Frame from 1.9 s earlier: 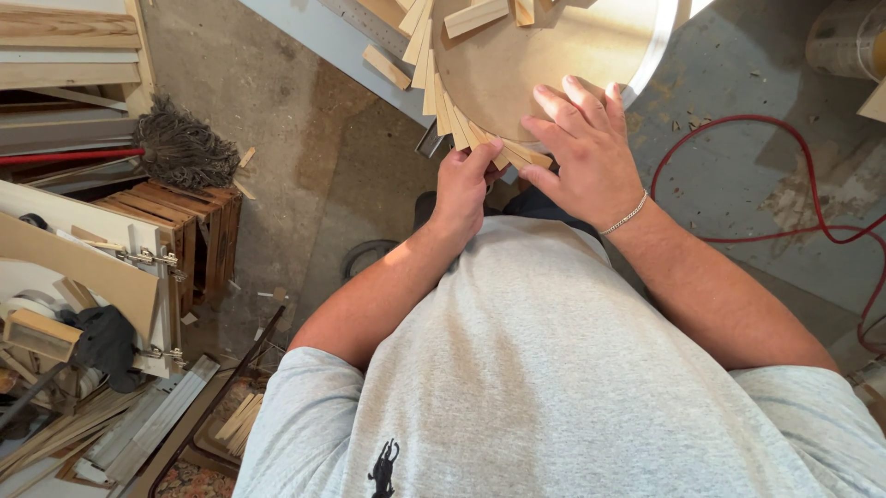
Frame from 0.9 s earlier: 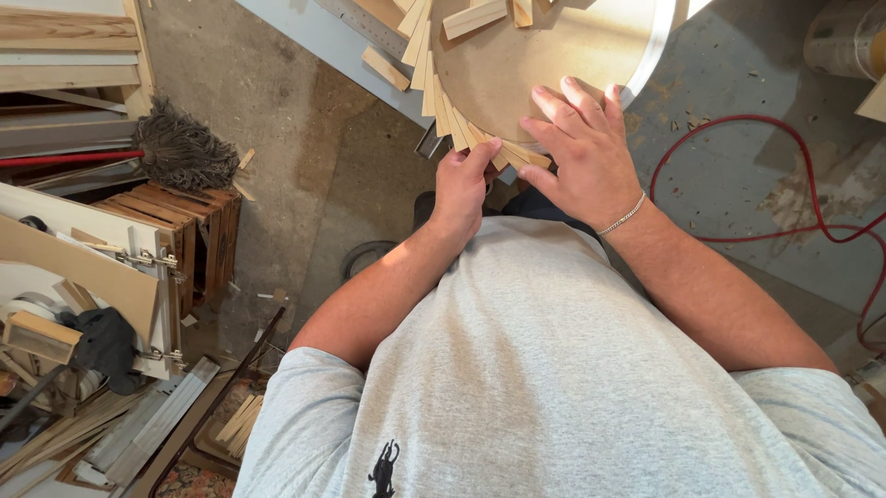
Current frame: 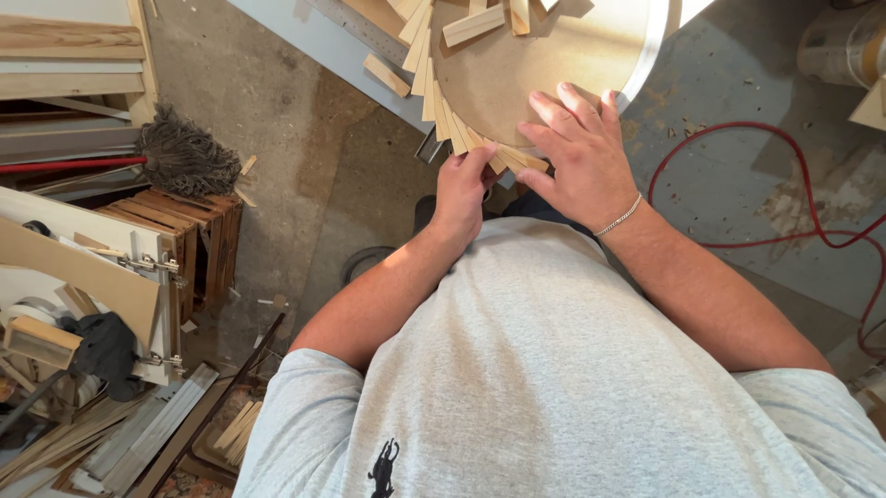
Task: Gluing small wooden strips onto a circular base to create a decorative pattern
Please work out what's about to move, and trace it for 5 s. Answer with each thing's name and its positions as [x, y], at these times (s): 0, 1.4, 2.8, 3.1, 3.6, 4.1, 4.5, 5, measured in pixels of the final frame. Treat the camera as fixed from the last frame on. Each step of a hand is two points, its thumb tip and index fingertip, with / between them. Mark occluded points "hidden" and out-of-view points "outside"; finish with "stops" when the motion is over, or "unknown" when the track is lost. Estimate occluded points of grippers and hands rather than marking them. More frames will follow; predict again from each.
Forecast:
left hand: [491, 146]/[497, 140] [507, 151]/[496, 147] [497, 161]/[491, 164] [494, 163]/[488, 167] [507, 170]/[499, 185] [507, 169]/[500, 183] [506, 173]/[500, 184] [521, 181]/[515, 184]
right hand: [519, 177]/[525, 132] [527, 151]/[507, 148] [511, 167]/[504, 146] [508, 168]/[506, 152] [511, 162]/[507, 155] [510, 162]/[506, 154] [509, 163]/[507, 155] [540, 164]/[522, 147]

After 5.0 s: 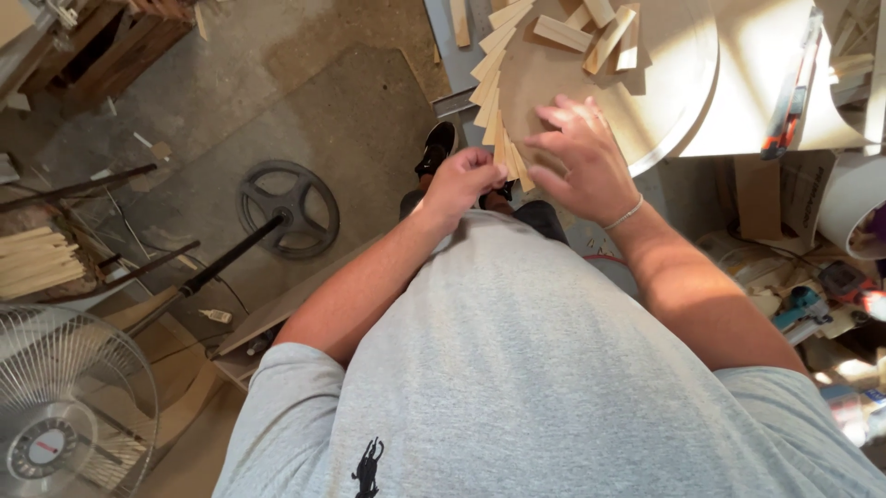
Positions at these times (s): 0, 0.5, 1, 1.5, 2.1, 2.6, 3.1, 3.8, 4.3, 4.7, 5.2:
small wooden wedge strip: [629, 40] [629, 40] [629, 40] [629, 40] [629, 40] [638, 36] [598, 136] [545, 215] [546, 220] [546, 188] [533, 178]
left hand: [505, 170]/[497, 170] [525, 164]/[514, 158] [521, 154]/[514, 147] [523, 154]/[519, 145] [524, 154]/[522, 142] [538, 162]/[535, 143] [579, 173]/[572, 143] [557, 226]/[554, 218] [551, 215]/[548, 213] [506, 163]/[502, 175] [532, 162]/[520, 157]
right hand: [528, 167]/[524, 143] [532, 198]/[529, 154] [535, 193]/[533, 158] [535, 189]/[533, 159] [535, 194]/[535, 157] [564, 170]/[566, 142] [616, 169]/[614, 155] [578, 226]/[578, 214] [568, 235]/[563, 229] [569, 205]/[565, 207] [554, 197]/[551, 200]

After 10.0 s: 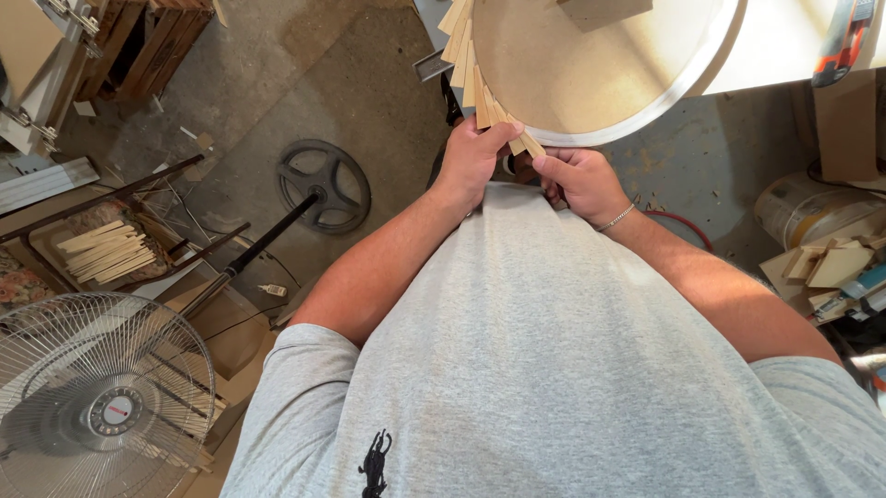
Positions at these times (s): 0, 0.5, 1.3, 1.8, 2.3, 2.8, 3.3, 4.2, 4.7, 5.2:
small wooden wedge strip: [530, 142] [530, 142] [525, 140] [524, 139] [522, 140] [522, 140] [506, 113] stops
round wooden base with white rim and fanned strips: [602, 21] [602, 21] [602, 21] [602, 21] [602, 21] [602, 21] [602, 21] [587, 19] [580, 20] [563, 26]
left hand: [523, 125]/[511, 117] [523, 123]/[512, 111] [506, 151]/[501, 153] [506, 150]/[492, 161] [506, 149]/[496, 158] [504, 149]/[494, 160] [477, 142]/[485, 134] [391, 65]/[461, 73] outside/[451, 33] outside/[440, 9]
right hand: [535, 160]/[537, 172] [537, 160]/[541, 178] [520, 129]/[527, 127] [523, 136]/[538, 136] [522, 134]/[537, 135] [520, 135]/[538, 134] [534, 109]/[530, 105] [611, 4]/outside outside [609, 2]/outside

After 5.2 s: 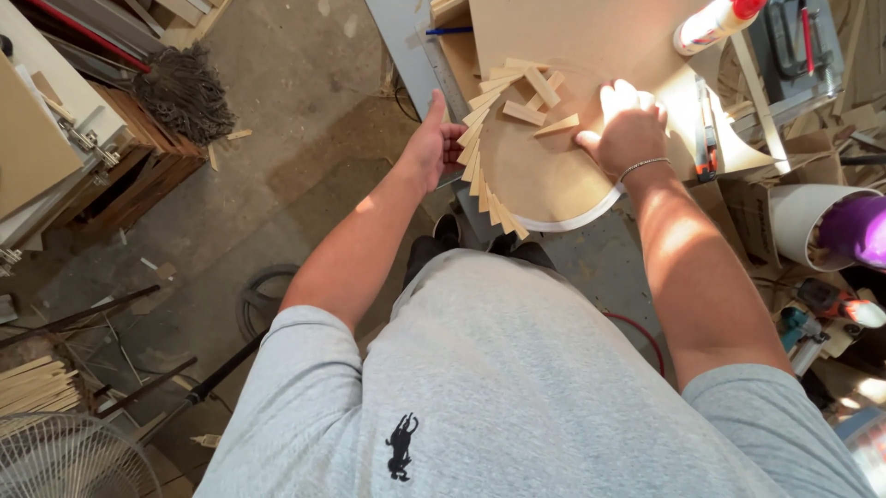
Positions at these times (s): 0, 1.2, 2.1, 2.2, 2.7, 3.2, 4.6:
small wooden wedge strip: [558, 126] [539, 153] [527, 213] [535, 208] [518, 219] [513, 234] [504, 230]
round wooden base with white rim and fanned strips: [555, 147] [572, 127] stops
left hand: [437, 90]/[477, 136] [470, 156]/[467, 155] [507, 200]/[514, 187] [487, 184]/[486, 177] [518, 213]/[522, 199] [514, 221]/[512, 217] [511, 221]/[509, 212]
right hand: [575, 137]/[605, 91] [545, 173]/[549, 180] [535, 233]/[542, 222] [540, 224]/[548, 214] [535, 232]/[524, 236] [522, 251]/[520, 252] [511, 250]/[512, 243]

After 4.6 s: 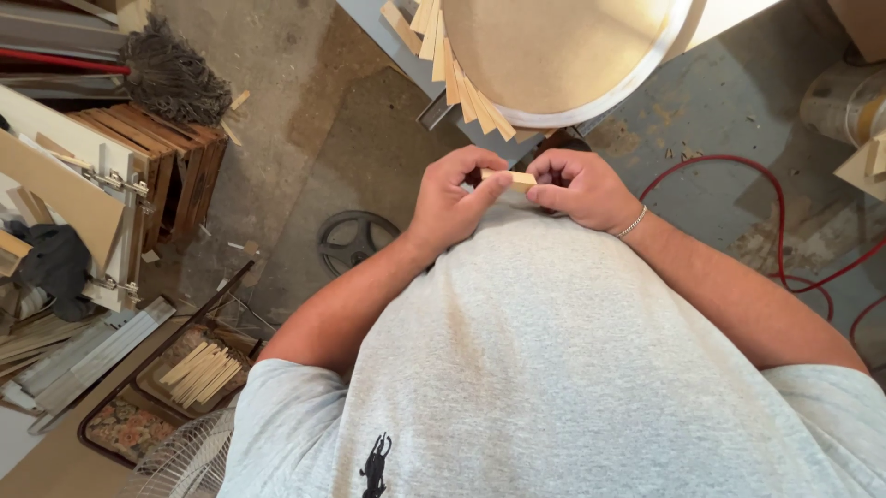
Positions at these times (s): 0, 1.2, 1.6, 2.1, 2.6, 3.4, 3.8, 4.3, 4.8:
small wooden wedge strip: [509, 178] [523, 126] stops
left hand: [510, 174]/[505, 163] [479, 101]/[489, 99] [483, 96]/[493, 87] [519, 111]/[501, 103] [520, 112]/[503, 105] [508, 112]/[502, 112] [489, 121]/[496, 120] [502, 120]/[502, 117] [520, 127]/[507, 122]
right hand: [529, 193]/[528, 182] [537, 145]/[538, 149] [532, 144]/[531, 154] stops

